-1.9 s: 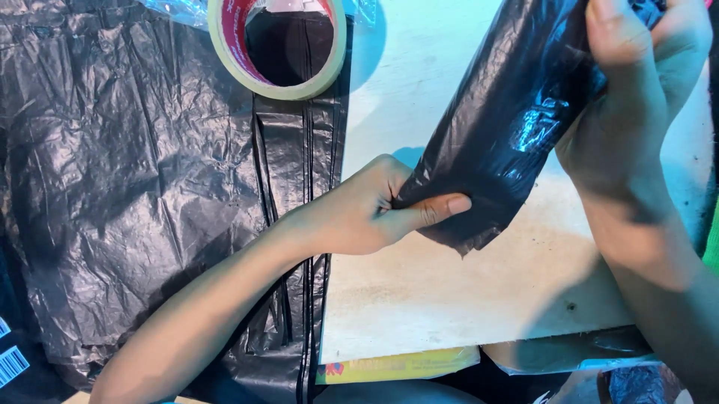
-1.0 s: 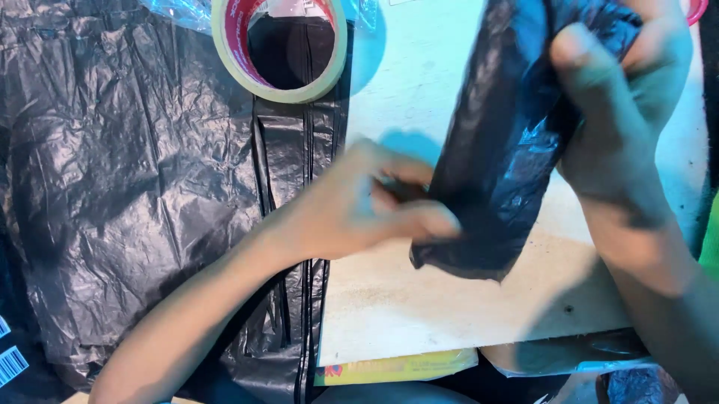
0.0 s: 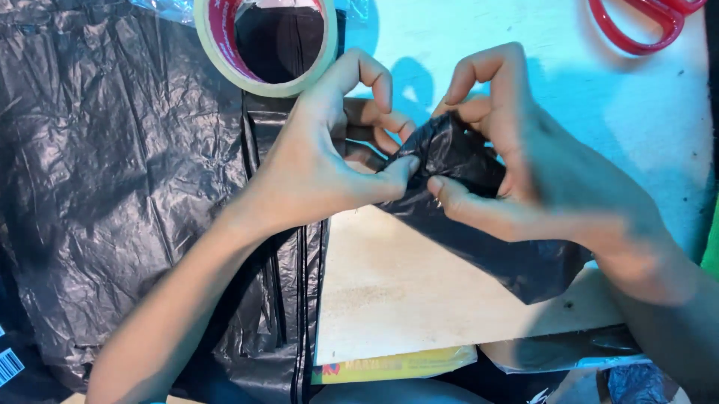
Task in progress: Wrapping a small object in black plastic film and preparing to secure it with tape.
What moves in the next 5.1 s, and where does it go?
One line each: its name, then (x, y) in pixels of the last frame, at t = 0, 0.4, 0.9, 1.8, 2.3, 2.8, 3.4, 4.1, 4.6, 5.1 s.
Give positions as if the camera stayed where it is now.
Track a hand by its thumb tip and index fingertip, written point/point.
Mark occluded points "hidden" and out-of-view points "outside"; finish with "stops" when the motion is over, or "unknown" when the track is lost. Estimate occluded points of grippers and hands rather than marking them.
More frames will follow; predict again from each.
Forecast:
black plastic-wrapped package: (481, 211) (464, 189) (469, 194) (471, 199) (471, 203) (470, 207) (469, 198) (478, 190) (456, 88) (456, 89)
roll of clear packing tape: (265, 34) (265, 34) (265, 34) (265, 34) (265, 34) (269, 38) (467, 24) (463, 38) stops
left hand: (415, 167)/(381, 119) (422, 145)/(420, 112) (434, 146)/(427, 109) (435, 155)/(428, 115) (436, 153)/(431, 114) (422, 164)/(404, 164) (438, 184)/(431, 144) (434, 198)/(473, 164) (420, 132)/(409, 71) (424, 131)/(409, 67)
right hand: (432, 186)/(448, 112) (439, 120)/(481, 69) (446, 113)/(461, 72) (490, 114)/(449, 116) (475, 104)/(452, 112) (328, 110)/(300, 62) (473, 35)/outside (513, 131)/(518, 107) (543, 106)/(536, 80) (520, 57)/(532, 61)

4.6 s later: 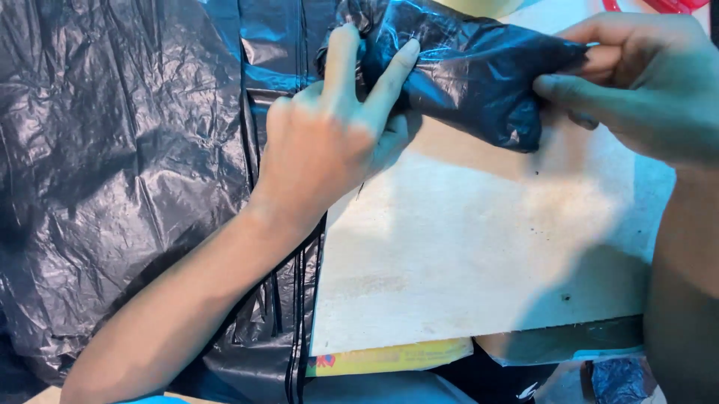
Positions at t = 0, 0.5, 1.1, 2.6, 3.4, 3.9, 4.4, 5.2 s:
black plastic-wrapped package: (458, 67) (459, 68) (456, 65) (478, 51) (516, 57) (514, 77) (508, 77) (495, 75)
left hand: (421, 112)/(413, 44) (424, 110)/(413, 39) (421, 108)/(417, 38) (427, 100)/(419, 33) (459, 206)/(435, 177) (463, 234)/(430, 203) (455, 251)/(425, 212) (452, 253)/(423, 216)
right hand: (545, 91)/(539, 64) (524, 38)/(536, 43) (537, 54)/(551, 33) (554, 35)/(579, 29) (675, 26)/(664, 30) (611, 11)/(635, 29) outside/(599, 5) (500, 59)/outside

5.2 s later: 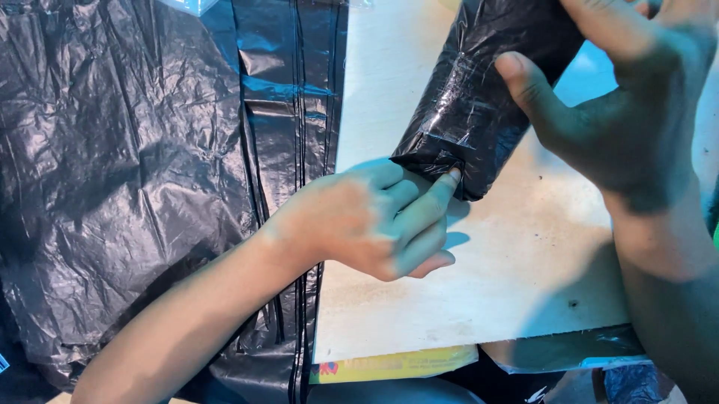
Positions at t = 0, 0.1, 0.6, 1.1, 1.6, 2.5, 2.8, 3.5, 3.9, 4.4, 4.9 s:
black plastic-wrapped package: (494, 81) (490, 82) (495, 91) (496, 94) (495, 97) (495, 106) (509, 104) (535, 65) (548, 66) (541, 67) (543, 68)
roll of clear packing tape: (468, 5) (468, 5) (468, 5) (468, 5) (468, 5) (468, 5) (468, 5) outside outside outside (309, 23)
left hand: (454, 261)/(425, 223) (453, 263)/(427, 222) (454, 261)/(436, 220) (454, 265)/(433, 222) (453, 264)/(426, 228) (459, 216)/(468, 220) (452, 204)/(443, 206) (425, 130)/(422, 111) (424, 142)/(420, 118) (398, 118)/(409, 92) (265, 44)/(298, 41)
right hand: (499, 64)/outside (503, 59)/outside (544, 10)/(585, 47) (531, 21)/(566, 9) (511, 36)/outside (520, 63)/(555, 8) outside outside (431, 30)/outside (429, 49)/outside (409, 58)/(431, 40)

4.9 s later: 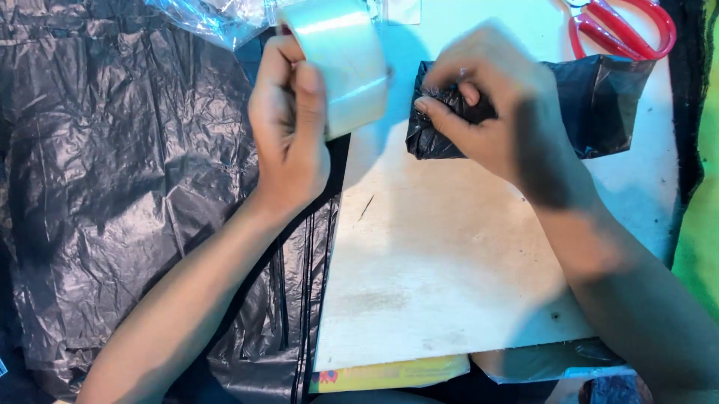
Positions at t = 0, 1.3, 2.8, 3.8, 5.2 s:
roll of clear packing tape: (337, 65) (378, 66) (397, 74) (382, 76) (412, 47)
left hand: (306, 82)/(327, 79) (331, 63)/(373, 50) (313, 83)/(336, 125) (348, 92)/(388, 62) (388, 94)/(390, 54)
right hand: (414, 95)/(434, 82) (396, 150)/(422, 102) (401, 148)/(433, 108) (460, 105)/(443, 77) (425, 79)/(420, 53)

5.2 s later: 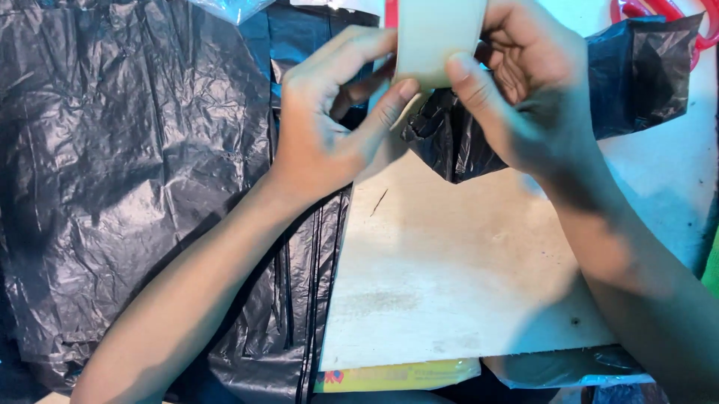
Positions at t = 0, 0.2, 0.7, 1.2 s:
left hand: (410, 83)/(413, 36) (403, 78)/(406, 20) (409, 82)/(416, 33) (401, 82)/(404, 30)
right hand: (452, 66)/(447, 35) (422, 89)/(427, 67) (448, 77)/(435, 58) (446, 79)/(450, 75)

